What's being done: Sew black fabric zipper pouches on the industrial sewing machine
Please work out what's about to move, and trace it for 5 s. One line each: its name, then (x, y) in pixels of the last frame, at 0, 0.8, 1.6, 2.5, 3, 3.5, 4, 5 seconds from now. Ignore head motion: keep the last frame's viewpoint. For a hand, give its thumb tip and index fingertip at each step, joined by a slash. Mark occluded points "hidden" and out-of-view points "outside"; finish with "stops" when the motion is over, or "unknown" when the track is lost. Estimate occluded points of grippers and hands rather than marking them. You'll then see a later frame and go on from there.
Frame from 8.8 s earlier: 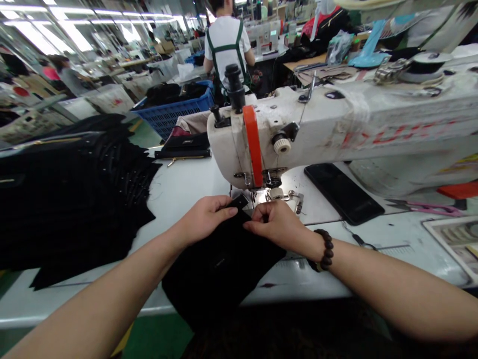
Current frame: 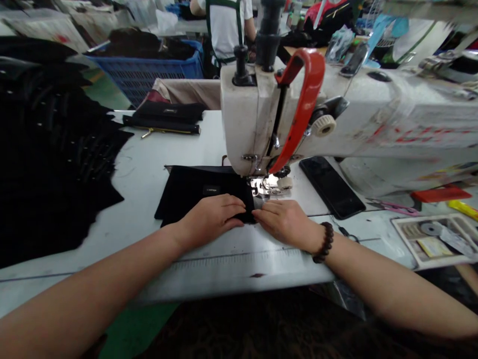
black fabric zipper pouch: (205, 195) (207, 195) (207, 196) (205, 197) (205, 194) (205, 185) (202, 172) (199, 170)
left hand: (246, 222)/(246, 212) (247, 217)/(252, 214) (248, 221)/(253, 220) (248, 222)/(248, 222) (241, 222)/(249, 222) (237, 210)/(248, 208) (239, 196)/(246, 194) (238, 185)/(247, 185)
right hand: (257, 218)/(255, 218) (257, 235)/(256, 224) (262, 224)/(264, 222) (259, 223)/(256, 221) (256, 228)/(255, 224) (256, 218)/(251, 211) (253, 203)/(250, 195) (252, 205)/(250, 195)

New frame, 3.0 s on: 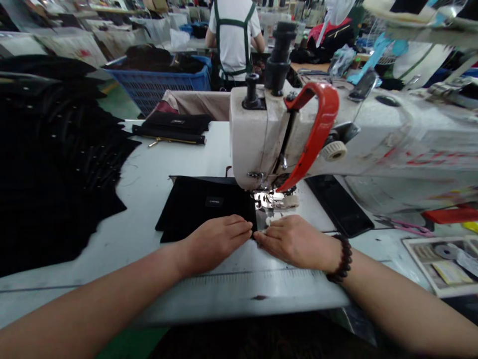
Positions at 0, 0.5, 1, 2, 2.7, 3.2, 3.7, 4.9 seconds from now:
black fabric zipper pouch: (208, 206) (208, 197) (206, 183) (203, 181) (229, 255) (236, 255) (230, 267) (230, 257)
left hand: (244, 238)/(252, 237) (240, 225)/(251, 223) (242, 209)/(249, 207) (242, 197)/(250, 197) (215, 244)/(221, 219) (234, 283)/(248, 256) (210, 286)/(225, 257) (243, 331)/(258, 313)
right hand: (260, 245)/(258, 240) (260, 234)/(254, 225) (257, 217)/(253, 208) (255, 218)/(253, 208) (261, 224)/(252, 214) (274, 258)/(270, 245) (278, 324)/(264, 310) (275, 334)/(271, 339)

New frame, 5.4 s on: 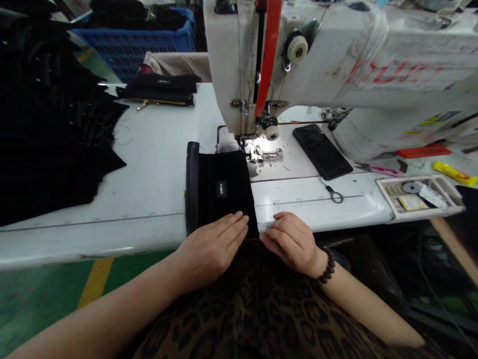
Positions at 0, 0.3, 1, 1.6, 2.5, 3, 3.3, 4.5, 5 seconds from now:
black fabric zipper pouch: (222, 194) (221, 193) (218, 183) (217, 166) (215, 144) (208, 131) (206, 126) (207, 123) (202, 176)
left hand: (237, 242)/(248, 229) (234, 242)/(247, 230) (227, 231)/(245, 222) (225, 206)/(240, 198) (223, 172)/(237, 169) (224, 159)/(237, 157) (223, 152)/(235, 155) (219, 150)/(218, 143) (232, 199)/(242, 183)
right hand: (264, 237)/(263, 240) (260, 238)/(254, 238) (263, 229)/(250, 225) (251, 216)/(245, 201) (247, 188)/(243, 173) (245, 176)/(242, 160) (244, 173)/(243, 161) (246, 173)/(243, 159) (256, 181)/(243, 174)

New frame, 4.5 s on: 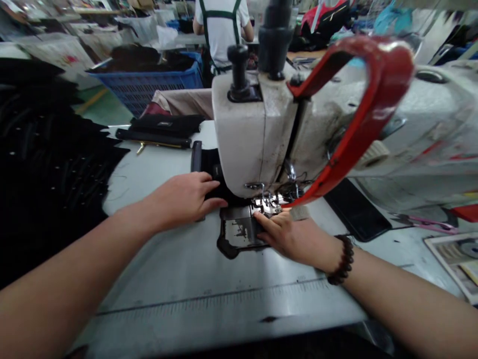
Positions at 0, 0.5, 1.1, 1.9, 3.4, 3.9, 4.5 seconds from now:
black fabric zipper pouch: (214, 174) (207, 245) (208, 245) (206, 247) (204, 201) (204, 196) (204, 197)
left hand: (228, 207)/(226, 193) (246, 283)/(258, 254) (242, 280)/(256, 256) (250, 280)/(263, 266) (236, 223)/(251, 217) (243, 217)/(248, 215) (243, 225)/(252, 220)
right hand: (260, 233)/(255, 213) (275, 248)/(258, 237) (275, 274)/(262, 263) (272, 276)/(271, 278) (266, 219)/(263, 222) (267, 216)/(268, 212) (287, 240)/(298, 245)

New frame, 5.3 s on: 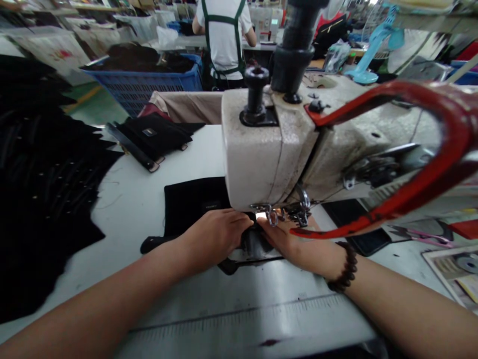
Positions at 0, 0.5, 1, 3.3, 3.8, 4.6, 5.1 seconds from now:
black fabric zipper pouch: (202, 207) (201, 209) (202, 211) (203, 202) (203, 202) (204, 202) (209, 287)

